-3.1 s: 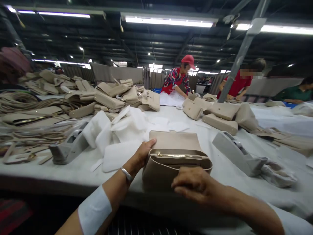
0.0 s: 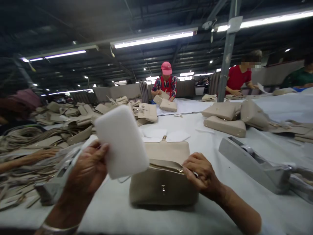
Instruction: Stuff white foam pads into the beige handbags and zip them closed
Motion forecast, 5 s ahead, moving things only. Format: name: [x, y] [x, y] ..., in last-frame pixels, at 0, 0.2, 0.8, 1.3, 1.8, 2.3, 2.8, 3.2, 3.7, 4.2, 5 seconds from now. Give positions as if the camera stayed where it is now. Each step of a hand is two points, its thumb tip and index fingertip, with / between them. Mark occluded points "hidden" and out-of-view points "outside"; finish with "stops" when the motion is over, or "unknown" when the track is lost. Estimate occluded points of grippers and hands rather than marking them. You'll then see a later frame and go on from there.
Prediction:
beige handbag with gold clasp: [164, 181] [163, 191] [163, 196] [163, 196] [163, 196] [165, 188] [167, 188] [165, 188] [165, 188] [165, 189] [160, 185]
white foam pad: [129, 156] [156, 144] [156, 160] [160, 169] [165, 174] [180, 154] [176, 164] [178, 163] [181, 168] [178, 170] [150, 173]
right hand: [184, 170]/[183, 173] [180, 176]/[179, 174] [167, 156]/[162, 141] [179, 177]/[165, 138] [180, 171]/[178, 156] [187, 150]/[188, 140] [183, 161]/[179, 150] [185, 160]/[185, 152] [189, 167]/[189, 158] [188, 166]/[186, 157] [167, 165]/[162, 157]

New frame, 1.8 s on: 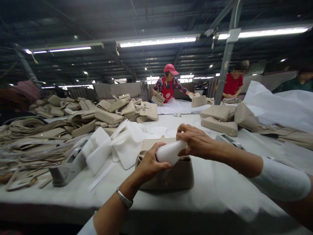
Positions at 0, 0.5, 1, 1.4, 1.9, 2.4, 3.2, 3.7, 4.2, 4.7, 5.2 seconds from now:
white foam pad: [171, 152] [184, 136] [179, 146] [181, 146] [184, 149] [182, 149] [160, 152] [161, 166] [159, 166] [157, 165] [162, 170]
left hand: [171, 165]/[166, 146] [160, 168]/[161, 164] [155, 165]/[156, 164] [153, 164]/[153, 165] [150, 172]/[154, 166] [148, 178]/[154, 169] [148, 178]/[153, 175] [151, 179]/[156, 175] [153, 176]/[154, 178] stops
right hand: [181, 155]/[180, 144] [188, 138]/[189, 131] [184, 147]/[181, 140] [185, 146]/[186, 142] [189, 150]/[189, 146] [188, 149]/[187, 145] [171, 151]/[166, 145] [166, 165]/[159, 169] unknown

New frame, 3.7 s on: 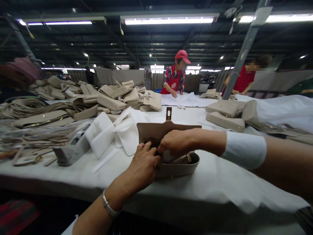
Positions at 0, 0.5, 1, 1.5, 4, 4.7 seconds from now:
beige handbag with gold clasp: [170, 159] [171, 162] [171, 164] [174, 164] [171, 162] [175, 162]
left hand: [156, 167]/[161, 164] [159, 165]/[160, 166] [157, 165]/[158, 164] [159, 165]/[159, 166] [152, 152]/[151, 152] [159, 149]/[158, 151]

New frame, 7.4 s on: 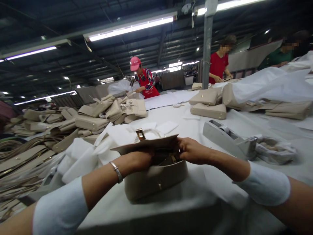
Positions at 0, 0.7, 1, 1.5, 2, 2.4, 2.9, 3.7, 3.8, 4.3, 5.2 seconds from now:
beige handbag with gold clasp: [156, 174] [154, 167] [153, 168] [152, 168] [151, 171] [148, 175] [151, 174] [154, 162] [157, 164] [154, 169] [159, 169]
left hand: [152, 161]/[152, 162] [139, 163]/[142, 161] [139, 159]/[134, 163] [138, 161]/[132, 165] [139, 167]/[132, 171] [136, 163]/[138, 161] [136, 163]/[139, 163] [142, 161]/[150, 161] [148, 160]/[150, 161] [160, 160]/[161, 156] [169, 157]/[167, 153]
right hand: [181, 157]/[176, 159] [176, 155]/[175, 157] [176, 157]/[175, 160] [172, 154]/[170, 158] [150, 161]/[149, 164] [161, 165]/[159, 162] [163, 160]/[159, 157] [170, 131]/[167, 125] [172, 137]/[169, 126] [168, 152]/[165, 156] [166, 152]/[171, 155]

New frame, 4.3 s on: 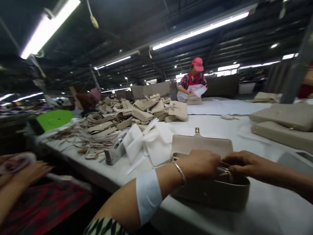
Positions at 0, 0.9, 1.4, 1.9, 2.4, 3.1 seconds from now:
beige handbag with gold clasp: [208, 180] [211, 182] [204, 175] [199, 184] [199, 191] [201, 187]
left hand: [217, 173]/[217, 169] [231, 175]/[225, 170] [232, 165]/[225, 166] [225, 170]/[217, 169] [189, 166]/[180, 163] [178, 164]/[172, 166]
right hand: [232, 169]/[224, 171] [227, 167]/[230, 174] [238, 176]/[234, 173] [239, 181]/[242, 184] [241, 197]/[257, 204] [237, 204]/[244, 214]

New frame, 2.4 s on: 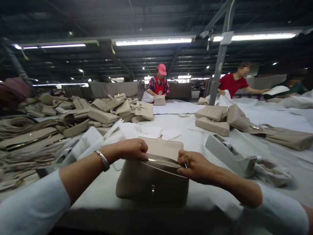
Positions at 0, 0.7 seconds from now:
left hand: [146, 159]/[139, 158] [137, 160]/[132, 164]
right hand: [181, 171]/[188, 172] [178, 177]/[182, 182]

